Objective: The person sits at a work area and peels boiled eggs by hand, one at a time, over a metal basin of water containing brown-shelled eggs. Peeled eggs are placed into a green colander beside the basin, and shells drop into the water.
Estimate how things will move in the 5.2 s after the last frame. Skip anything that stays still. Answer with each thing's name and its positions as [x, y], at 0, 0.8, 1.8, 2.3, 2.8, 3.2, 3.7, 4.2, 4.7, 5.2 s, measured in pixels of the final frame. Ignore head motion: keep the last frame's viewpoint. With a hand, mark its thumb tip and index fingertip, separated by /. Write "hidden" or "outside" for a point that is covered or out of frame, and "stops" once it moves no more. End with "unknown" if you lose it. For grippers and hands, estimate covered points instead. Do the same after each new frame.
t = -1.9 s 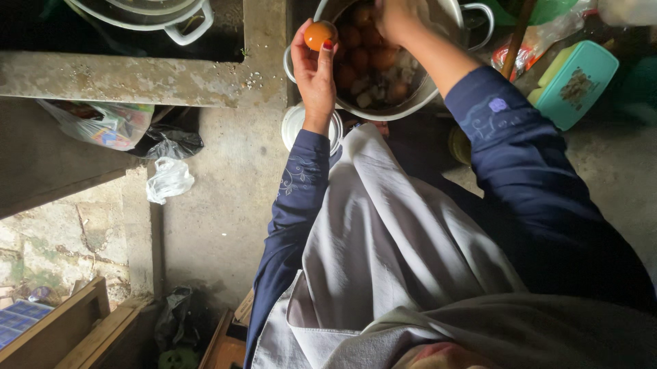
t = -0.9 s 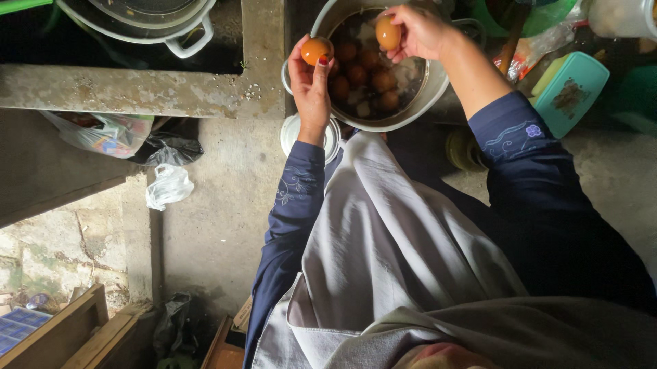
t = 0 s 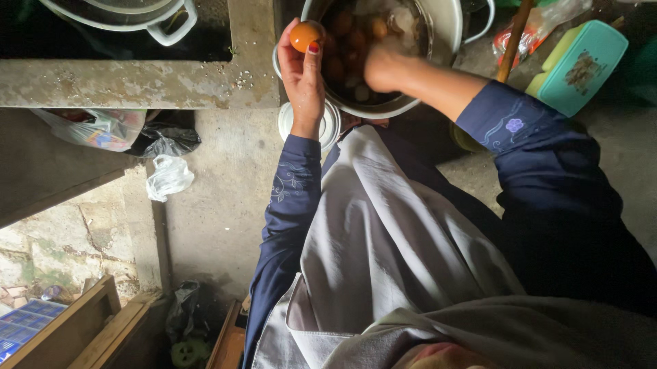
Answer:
brown boiled egg: [306, 37] [305, 36] [308, 34] [308, 33] [307, 34] [305, 34] [303, 34] [313, 35] outside [279, 12]
left hand: [313, 48]/[295, 22] [312, 45]/[294, 21] [316, 46]/[297, 19] [316, 44]/[297, 19] [312, 44]/[296, 18] [308, 45]/[294, 18] [304, 44]/[292, 17] [325, 48]/[305, 19] [343, 66]/[328, 59] [332, 79]/[332, 83]
right hand: [363, 54]/[373, 45] [385, 29]/[382, 30] [382, 28]/[384, 19] [369, 18]/[367, 8] [347, 74]/[345, 60] [374, 51]/[365, 29] [331, 61]/[331, 43] [332, 14]/[320, 13] outside [276, 29]/outside

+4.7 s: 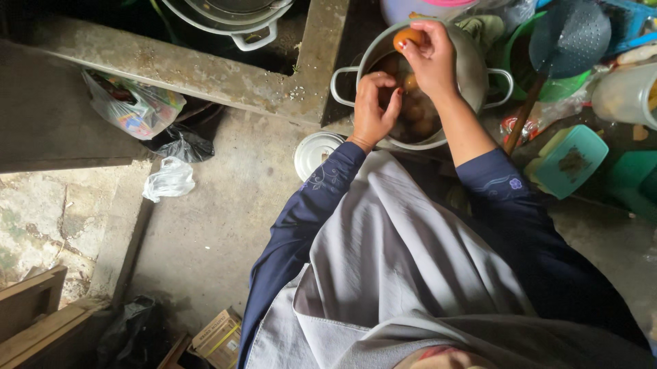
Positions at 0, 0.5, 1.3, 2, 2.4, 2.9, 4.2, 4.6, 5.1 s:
brown boiled egg: [409, 40] [358, 40] [352, 36] [405, 64] [410, 66] [383, 34] [412, 61] [412, 64] [410, 67]
left hand: [399, 89]/[390, 80] [388, 97]/[385, 101] [363, 72]/[335, 57] [406, 78]/[397, 48] [409, 81]/[404, 50] [399, 66]/[369, 39] [411, 77]/[407, 47] [413, 78]/[409, 48] [412, 79]/[408, 56]
right hand: [402, 44]/[410, 26] [351, 51]/[352, 25] [354, 24]/[345, 18] [409, 62]/[408, 51] [413, 70]/[412, 55] [382, 29]/[381, 14] [419, 57]/[414, 45] [434, 52]/[429, 47] [419, 59]/[416, 54]

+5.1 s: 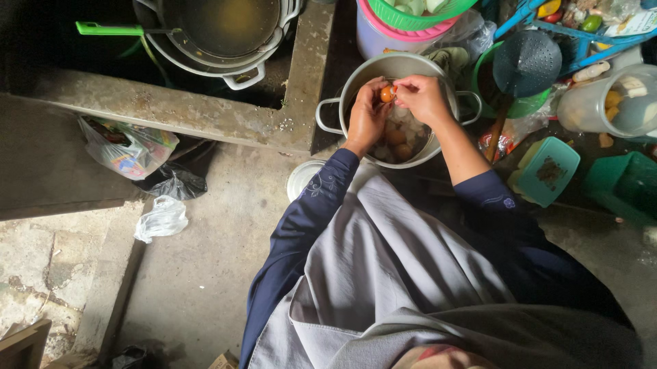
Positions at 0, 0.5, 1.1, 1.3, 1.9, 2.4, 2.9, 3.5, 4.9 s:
right hand: [395, 87]/[392, 83] [403, 87]/[401, 87] [413, 92]/[408, 84] [410, 87]/[405, 89] [405, 91]/[400, 83] [404, 77]/[396, 84] [398, 76]/[396, 80] [390, 85]/[388, 87] [402, 70]/[401, 80]

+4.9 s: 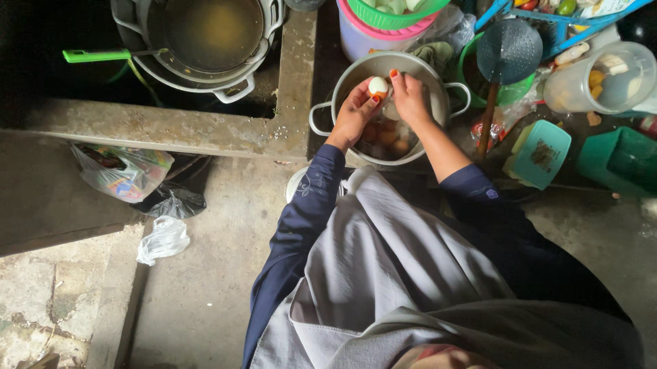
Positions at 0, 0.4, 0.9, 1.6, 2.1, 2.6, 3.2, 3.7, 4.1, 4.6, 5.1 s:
brown boiled egg: [378, 88] [375, 89] [373, 86] [373, 85] [372, 83] [375, 90] [393, 91] [393, 100] [399, 96] [392, 93] [399, 93]
left hand: [378, 96]/[378, 75] [378, 90]/[380, 79] [372, 89]/[374, 74] [375, 88]/[376, 76] [373, 86]/[373, 69] [379, 90]/[380, 75] [405, 91]/[397, 73] [395, 103]/[387, 80] [401, 87]/[397, 75] stops
right hand: [390, 68]/[389, 78] [386, 76]/[386, 78] [383, 73]/[382, 79] [382, 76]/[380, 76] [387, 72]/[385, 75] [386, 74]/[381, 80] [402, 75]/[396, 85] [404, 91]/[397, 95] [410, 87]/[405, 79] [417, 81]/[407, 73] [407, 76]/[403, 75]

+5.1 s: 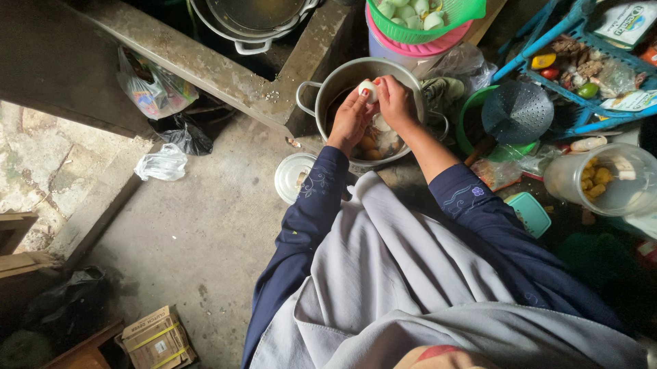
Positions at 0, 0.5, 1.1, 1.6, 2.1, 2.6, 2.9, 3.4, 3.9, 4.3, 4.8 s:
brown boiled egg: [368, 91] [359, 88] [350, 75] stops
left hand: [366, 87]/[373, 73] [356, 82]/[359, 68] [343, 68]/[353, 60] [342, 64]/[353, 55] [339, 67]/[355, 63] stops
right hand: [376, 77]/[374, 75] [376, 74]/[371, 72] [370, 74]/[369, 69] [361, 74]/[360, 66] [349, 81]/[358, 69] [360, 75]/[365, 75] [352, 76]/[355, 75] [363, 83]/[366, 84] [362, 79]/[364, 71] [357, 84]/[361, 80] [364, 81]/[368, 77]

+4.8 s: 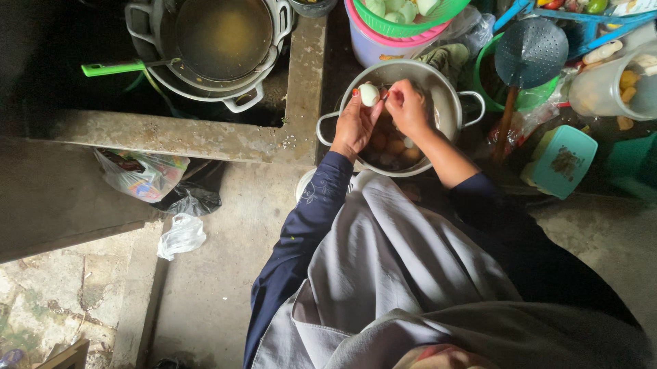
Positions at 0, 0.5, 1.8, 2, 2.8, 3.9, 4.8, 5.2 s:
brown boiled egg: hidden hidden hidden hidden [317, 75] [387, 99] stops
left hand: [356, 88]/[371, 82] [358, 92]/[371, 80] [351, 89]/[360, 79] [354, 89]/[363, 81] [370, 99]/[368, 90] [393, 109]/[383, 81] stops

